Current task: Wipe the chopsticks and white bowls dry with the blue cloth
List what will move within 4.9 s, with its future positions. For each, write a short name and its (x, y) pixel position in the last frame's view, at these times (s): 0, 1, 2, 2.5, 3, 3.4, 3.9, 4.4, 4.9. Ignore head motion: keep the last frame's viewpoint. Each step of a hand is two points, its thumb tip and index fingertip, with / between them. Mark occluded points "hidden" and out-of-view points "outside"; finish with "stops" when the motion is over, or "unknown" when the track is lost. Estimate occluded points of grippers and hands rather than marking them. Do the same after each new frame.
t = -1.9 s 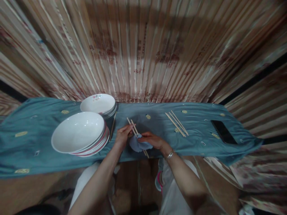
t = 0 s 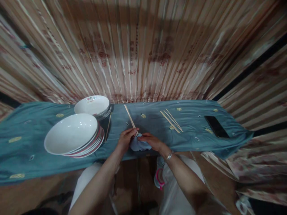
blue cloth: (139, 145) (151, 141) (168, 140) (172, 140) (175, 139) (178, 139) (178, 137) (179, 137) (164, 138)
pair of wooden chopsticks: (132, 122) (140, 122) (163, 121) (165, 122) (165, 122) (166, 121) (169, 120) (171, 120) hidden
left hand: (138, 129)/(138, 129) (146, 129)/(145, 128) (165, 130)/(164, 125) (167, 134)/(171, 127) (168, 132)/(171, 126) (168, 131)/(172, 124) (171, 129)/(174, 123) (174, 127)/(178, 121) (147, 132)/(149, 123)
right hand: (136, 139)/(137, 141) (149, 135)/(148, 137) (167, 132)/(167, 134) (171, 133)/(170, 135) (174, 132)/(176, 133) (178, 131)/(178, 132) (180, 130)/(180, 126) (179, 130)/(179, 127) (163, 131)/(163, 128)

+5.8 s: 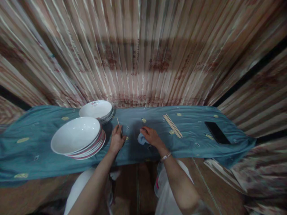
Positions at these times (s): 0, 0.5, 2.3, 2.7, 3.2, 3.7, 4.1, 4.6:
blue cloth: (142, 139) (138, 129) hidden (141, 127) (142, 128) (137, 129) (134, 129) (151, 120)
single wooden chopstick: (120, 127) (126, 124) (141, 125) (144, 119) (135, 129) (138, 121) (140, 120) (146, 128)
left hand: (124, 135)/(123, 126) (126, 134)/(125, 129) (140, 139)/(140, 141) (134, 132)/(133, 131) (131, 130)/(130, 129) (130, 130)/(129, 130) (136, 132)/(135, 134) (140, 138)/(140, 140)

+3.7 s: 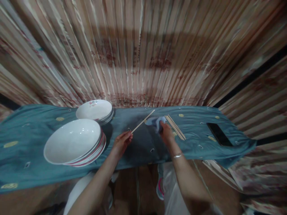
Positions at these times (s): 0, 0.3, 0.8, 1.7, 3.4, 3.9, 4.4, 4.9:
blue cloth: (140, 131) (137, 132) (155, 121) (155, 122) (151, 124) (142, 134) (152, 140) (157, 149)
single wooden chopstick: (142, 123) (144, 122) (150, 131) (149, 132) (151, 130) (148, 122) (150, 123) (147, 132)
left hand: (133, 133)/(131, 132) (139, 135)/(138, 136) (144, 141)/(143, 143) (145, 143)/(143, 144) (146, 143)/(145, 145) (145, 137)/(144, 143) (144, 132)/(143, 132) (145, 133)/(148, 129)

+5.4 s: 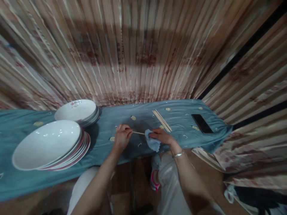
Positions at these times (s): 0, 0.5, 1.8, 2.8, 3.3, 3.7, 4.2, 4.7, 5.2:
blue cloth: (152, 141) (155, 137) (171, 124) (167, 127) (171, 125) (156, 125) (128, 133) (83, 161) (74, 162)
single wooden chopstick: (139, 133) (133, 124) (158, 122) hidden hidden hidden hidden hidden hidden
white bowl: (47, 145) (47, 145) (47, 145) (47, 145) (47, 145) (47, 145) (47, 145) (47, 145) (54, 144)
left hand: (132, 131)/(133, 132) (133, 129)/(132, 128) (160, 119)/(158, 119) (163, 124)/(164, 120) (161, 125)/(160, 120) (149, 129)/(147, 125) (94, 152)/(90, 139) (16, 161)/(12, 154) (25, 159)/(31, 148)
right hand: (148, 136)/(152, 139) (152, 132)/(152, 134) (174, 121)/(172, 125) (166, 124)/(166, 128) (173, 121)/(171, 124) (158, 120)/(158, 124) (131, 126)/(130, 131) (82, 153)/(83, 132) (73, 151)/(73, 132)

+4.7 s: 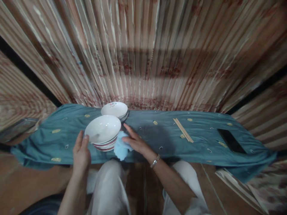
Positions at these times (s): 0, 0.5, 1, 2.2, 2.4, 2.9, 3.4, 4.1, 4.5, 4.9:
blue cloth: (122, 146) (117, 144) (130, 142) (151, 128) (150, 129) (148, 133) (152, 120) (150, 136) (146, 126) (154, 122)
white bowl: (103, 129) (103, 129) (107, 121) (150, 130) (150, 131) (151, 131) stops
left hand: (88, 135)/(82, 131) (91, 135)/(92, 129) (96, 132)/(85, 119) (144, 128)/(142, 122) (143, 126)/(142, 122) (141, 124)/(144, 121) (143, 125)/(144, 121) stops
right hand: (122, 140)/(122, 125) (118, 136)/(118, 123) (131, 132)/(127, 119) (155, 125)/(152, 122) (150, 130)/(147, 129) (148, 136)/(143, 135) (151, 127)/(148, 120) (150, 136)/(146, 138) (149, 130)/(145, 123) (156, 127)/(153, 120)

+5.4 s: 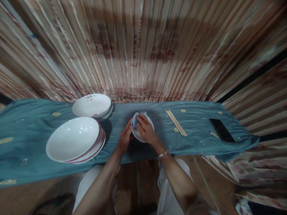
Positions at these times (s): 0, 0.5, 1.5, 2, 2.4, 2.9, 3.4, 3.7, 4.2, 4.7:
blue cloth: (136, 119) (138, 129) (138, 129) (149, 125) (148, 125) (136, 138) (138, 120) (144, 120) (152, 124) (145, 139)
right hand: (138, 124)/(134, 117) (140, 136)/(135, 139) (140, 134)/(136, 137) (150, 133)/(146, 134) (150, 133)/(145, 132) (139, 141)/(134, 136) (139, 130)/(132, 119) (144, 125)/(140, 114) (153, 130)/(148, 126) (146, 140)/(143, 143)

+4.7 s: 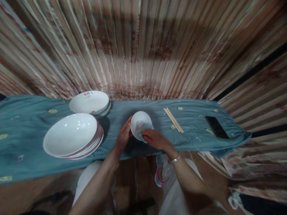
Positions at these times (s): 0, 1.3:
right hand: (144, 136)/(140, 139) (136, 132)/(136, 136)

